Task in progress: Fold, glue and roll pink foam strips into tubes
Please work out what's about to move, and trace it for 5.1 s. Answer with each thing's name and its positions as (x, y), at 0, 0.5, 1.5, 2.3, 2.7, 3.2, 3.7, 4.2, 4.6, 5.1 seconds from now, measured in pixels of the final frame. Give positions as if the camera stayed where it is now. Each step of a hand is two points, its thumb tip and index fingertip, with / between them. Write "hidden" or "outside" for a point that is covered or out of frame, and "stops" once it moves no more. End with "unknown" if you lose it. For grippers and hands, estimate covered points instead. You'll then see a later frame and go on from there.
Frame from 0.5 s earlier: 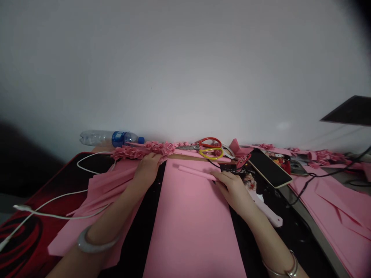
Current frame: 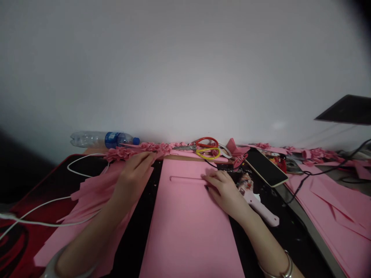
rolled pink tube: (196, 181) (205, 184) (205, 184) (205, 184) (205, 184) (205, 184) (205, 184) (205, 184) (204, 184) (205, 178)
long folded pink strip: hidden (149, 184) (150, 186) (151, 187) (151, 186) (148, 189) (152, 189) (149, 195) (140, 188) (128, 180)
left hand: (152, 164)/(159, 154) (182, 199)/(193, 194) (183, 193)/(187, 194) (185, 194)/(185, 197) (180, 191)/(180, 192) (179, 189)/(181, 187) (183, 194)/(193, 181) (181, 194)/(193, 180) (176, 187)/(183, 175) (163, 174)/(171, 165)
right hand: (210, 184)/(201, 176) (195, 197)/(192, 193) (196, 197)/(190, 194) (194, 201)/(188, 198) (194, 196)/(186, 197) (191, 199)/(180, 188) (190, 195)/(192, 205) (194, 190)/(194, 204) (201, 185)/(198, 185) (206, 181)/(198, 176)

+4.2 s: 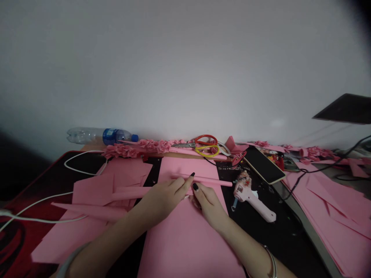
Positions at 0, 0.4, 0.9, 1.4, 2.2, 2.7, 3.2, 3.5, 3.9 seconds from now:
rolled pink tube: (203, 181) (204, 180) (204, 175) (212, 186) (214, 182) (211, 185) (205, 185) (201, 182) (199, 182)
long folded pink strip: (148, 192) (139, 184) (126, 176) (135, 182) (124, 179) (128, 181) stops
left hand: (180, 191)/(192, 177) (175, 183)/(183, 172) (162, 171)/(171, 162) (171, 185)/(180, 176) (163, 173)/(171, 164) (179, 192)/(185, 175) (183, 185)/(184, 176) (182, 184)/(181, 181) (185, 199)/(196, 190)
right hand: (193, 187)/(193, 200) (201, 182)/(197, 182) (205, 178)/(197, 173) (208, 187)/(201, 174) (208, 182)/(202, 170) (201, 187)/(196, 175) (203, 186)/(200, 182) (205, 187)/(203, 182) (204, 182)/(204, 191)

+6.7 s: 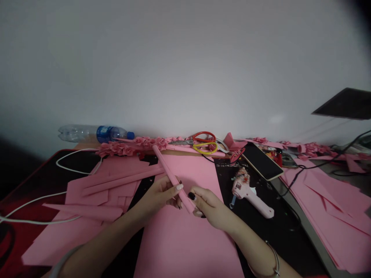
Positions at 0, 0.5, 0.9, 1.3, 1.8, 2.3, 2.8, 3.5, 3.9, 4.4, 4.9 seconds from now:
rolled pink tube: (173, 179) (172, 175) (172, 177) (176, 181) (175, 181) (176, 185) (189, 198) (189, 200) (188, 198) (161, 135) (164, 135)
left hand: (186, 186)/(180, 188) (188, 192)/(182, 193) (188, 189)/(182, 195) (189, 191)/(185, 200) (189, 192)/(184, 199) (188, 190)/(184, 200) (195, 214)/(187, 220) (195, 214)/(190, 220) (195, 205)/(188, 217) (159, 138)/(155, 143) (164, 142)/(169, 139)
right hand: (190, 195)/(193, 208) (187, 202)/(195, 208) (188, 201)/(186, 206) (188, 198)/(187, 215) (185, 201)/(184, 214) (187, 197)/(184, 216) (188, 191)/(193, 203) (193, 191)/(194, 202) (197, 184)/(199, 199) (205, 178)/(204, 195) (200, 185)/(203, 198)

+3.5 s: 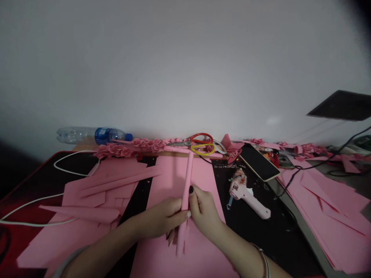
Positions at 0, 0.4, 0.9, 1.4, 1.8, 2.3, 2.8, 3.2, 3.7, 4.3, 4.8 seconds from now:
rolled pink tube: (185, 201) (184, 198) (158, 137) (162, 136) hidden hidden hidden hidden hidden hidden hidden
long folded pink strip: (121, 181) (121, 181) (121, 181) (121, 181) (114, 181) (112, 164) stops
pale pink hot glue gun: (246, 195) (246, 195) (246, 195) (246, 195) (246, 195) (246, 195) (247, 195) (253, 193) (259, 198) stops
left hand: (191, 215)/(187, 221) (191, 205)/(184, 217) (156, 139)/(152, 145) (161, 144)/(166, 141) (151, 175)/(157, 174) (142, 166)/(149, 165) (165, 213)/(180, 196) (172, 224)/(188, 205) unknown
right hand: (189, 192)/(191, 203) (193, 185)/(195, 200) (201, 179)/(200, 195) (196, 185)/(199, 199) (195, 189)/(194, 200) (195, 191)/(193, 200) (252, 197)/(248, 182) (267, 200)/(254, 185) (211, 171)/(214, 160) (209, 175)/(214, 166) (207, 177)/(205, 177)

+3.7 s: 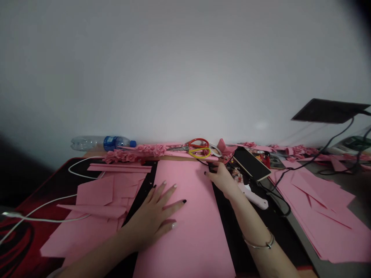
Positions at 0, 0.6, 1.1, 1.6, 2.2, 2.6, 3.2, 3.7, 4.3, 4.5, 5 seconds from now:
stack of pink foam sheets: (184, 217) (184, 217) (182, 220) (184, 210) (194, 148) (191, 151) (182, 216) (181, 218) (182, 215) stops
right hand: (206, 171)/(209, 162) (204, 175)/(209, 167) (202, 176)/(201, 176) (208, 173)/(203, 167) (237, 153)/(233, 141) (227, 157)/(221, 149) (203, 201)/(201, 200) (196, 179)/(197, 168) (187, 181)/(189, 164) (187, 179)/(187, 165) (194, 172)/(191, 173)

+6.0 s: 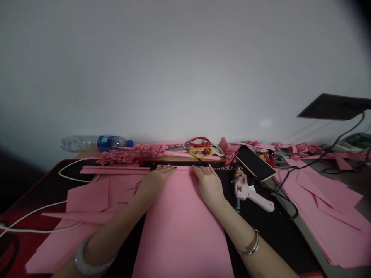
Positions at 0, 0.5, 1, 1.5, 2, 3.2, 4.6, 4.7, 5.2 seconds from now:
left hand: (165, 177)/(175, 170) (174, 178)/(180, 167) (174, 179)/(181, 169) (174, 180)/(181, 170) (178, 183)/(180, 171) (172, 166)/(171, 172) unknown
right hand: (200, 175)/(191, 168) (197, 178)/(190, 167) (193, 182)/(189, 167) (192, 183)/(189, 168) (195, 172)/(192, 174) (192, 172)/(193, 171) (193, 174)/(186, 171) (194, 176)/(185, 170) (188, 181)/(183, 169)

